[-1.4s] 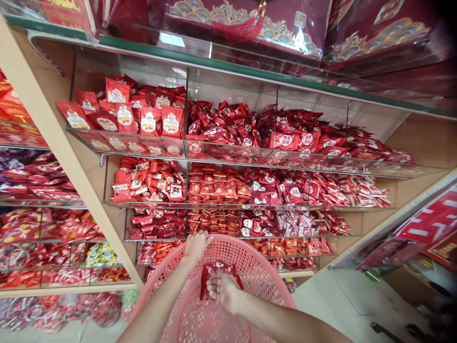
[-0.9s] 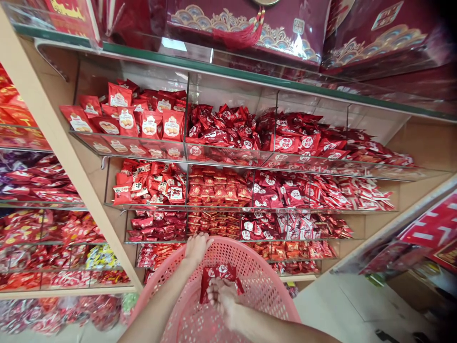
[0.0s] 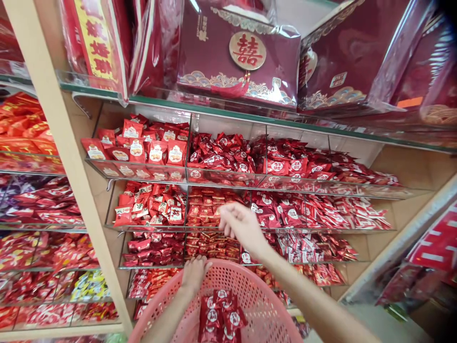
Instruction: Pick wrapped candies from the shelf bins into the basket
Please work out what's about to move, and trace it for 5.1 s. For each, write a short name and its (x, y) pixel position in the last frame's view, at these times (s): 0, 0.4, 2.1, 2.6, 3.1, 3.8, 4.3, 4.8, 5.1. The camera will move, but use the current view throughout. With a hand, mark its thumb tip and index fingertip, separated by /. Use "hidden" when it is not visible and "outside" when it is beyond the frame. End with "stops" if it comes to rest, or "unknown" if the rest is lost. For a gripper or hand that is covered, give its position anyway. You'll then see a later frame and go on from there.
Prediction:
pink plastic basket: (216, 319) (218, 313) outside outside (218, 342) (217, 318) (217, 313) stops
red wrapped candy with white emblem: hidden (211, 161) hidden hidden (220, 295) stops
right hand: (220, 211)/(218, 215) (215, 156)/(227, 167) unknown

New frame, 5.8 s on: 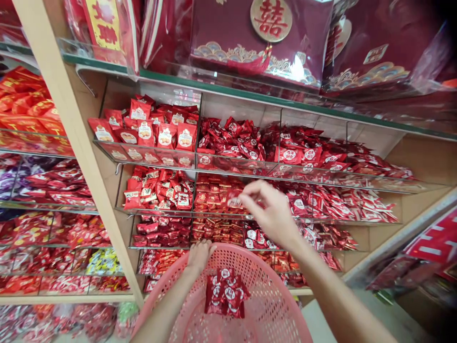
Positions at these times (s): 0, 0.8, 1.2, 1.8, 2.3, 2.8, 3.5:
pink plastic basket: (222, 312) (219, 319) (219, 320) (219, 313) (220, 294) stops
red wrapped candy with white emblem: (235, 201) (209, 280) stops
right hand: (243, 197)/(244, 200) (215, 278)/(215, 274) (217, 282)/(216, 280) (219, 280)/(218, 278) (233, 178)/(232, 185) (233, 149)/(247, 151) (238, 165)/(242, 151)

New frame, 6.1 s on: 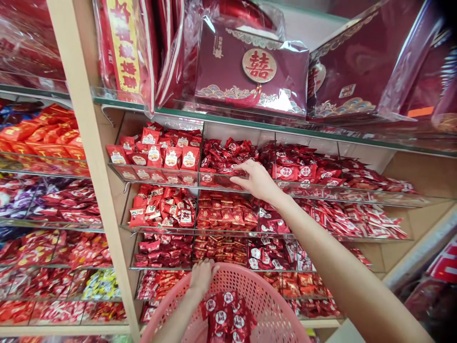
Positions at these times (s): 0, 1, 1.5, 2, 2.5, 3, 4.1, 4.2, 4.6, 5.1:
pink plastic basket: (226, 322) (225, 316) (225, 326) outside outside outside (226, 322) (226, 322) (225, 323) (224, 334)
red wrapped candy with white emblem: (230, 171) (231, 168) (240, 189) (241, 284) (238, 311) stops
red wrapped candy with white emblem: hidden hidden hidden hidden hidden hidden (246, 169) (248, 170) (252, 170) (233, 239)
right hand: (233, 178)/(233, 172) (239, 166)/(240, 162) (254, 187)/(251, 178) (241, 272)/(238, 281) (236, 306)/(234, 310) (229, 258)/(229, 265) (239, 173)/(245, 173) (243, 173)/(248, 173) (250, 172)/(250, 167) (236, 243)/(234, 239)

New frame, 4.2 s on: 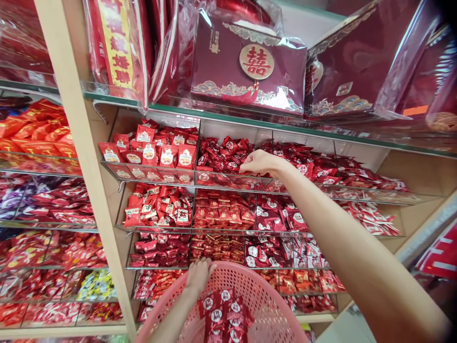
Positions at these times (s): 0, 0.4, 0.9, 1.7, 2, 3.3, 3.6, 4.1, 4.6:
pink plastic basket: (223, 321) (222, 322) (221, 332) outside outside (221, 319) (220, 317) (221, 316) (222, 337)
red wrapped candy with white emblem: (245, 169) (249, 169) (230, 238) (228, 279) (218, 294) (215, 299) stops
red wrapped candy with white emblem: hidden hidden hidden hidden hidden (235, 165) (234, 166) (237, 164) (247, 215)
right hand: (239, 172)/(245, 172) (247, 171)/(247, 166) (233, 242)/(230, 238) (230, 274)/(235, 278) (220, 289)/(227, 293) (236, 170)/(235, 164) (232, 174)/(234, 165) (234, 171)/(238, 162) (245, 216)/(244, 198)

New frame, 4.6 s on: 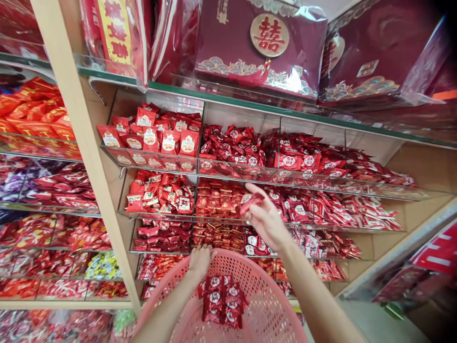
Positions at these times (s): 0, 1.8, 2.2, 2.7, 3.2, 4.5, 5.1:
pink plastic basket: (221, 314) (218, 323) (219, 306) (220, 300) (220, 299) (220, 327) (220, 328)
red wrapped candy with white emblem: (250, 203) (232, 281) stops
red wrapped candy with white emblem: hidden hidden hidden (239, 158) (236, 158) (228, 268) (222, 290)
right hand: (248, 205)/(248, 187) (242, 271)/(243, 275) (253, 179)/(253, 185) (242, 163)/(232, 152) (242, 156)/(235, 146) (228, 276)/(227, 265) (223, 297)/(219, 285)

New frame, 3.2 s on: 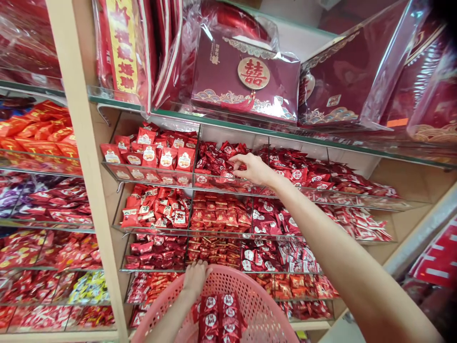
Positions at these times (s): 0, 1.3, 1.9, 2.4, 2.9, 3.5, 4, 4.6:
pink plastic basket: (216, 322) outside outside outside (218, 327) (217, 323) outside outside
red wrapped candy with white emblem: (229, 173) (223, 286) (218, 312) stops
red wrapped candy with white emblem: hidden hidden hidden hidden (228, 170) (229, 169) (239, 217) (226, 287)
right hand: (235, 172)/(229, 162) (224, 295)/(223, 282) (219, 320)/(215, 306) (223, 267)/(220, 260) (235, 174)/(225, 166) (228, 178)/(222, 166) (235, 231)/(233, 206) (219, 283)/(224, 277)

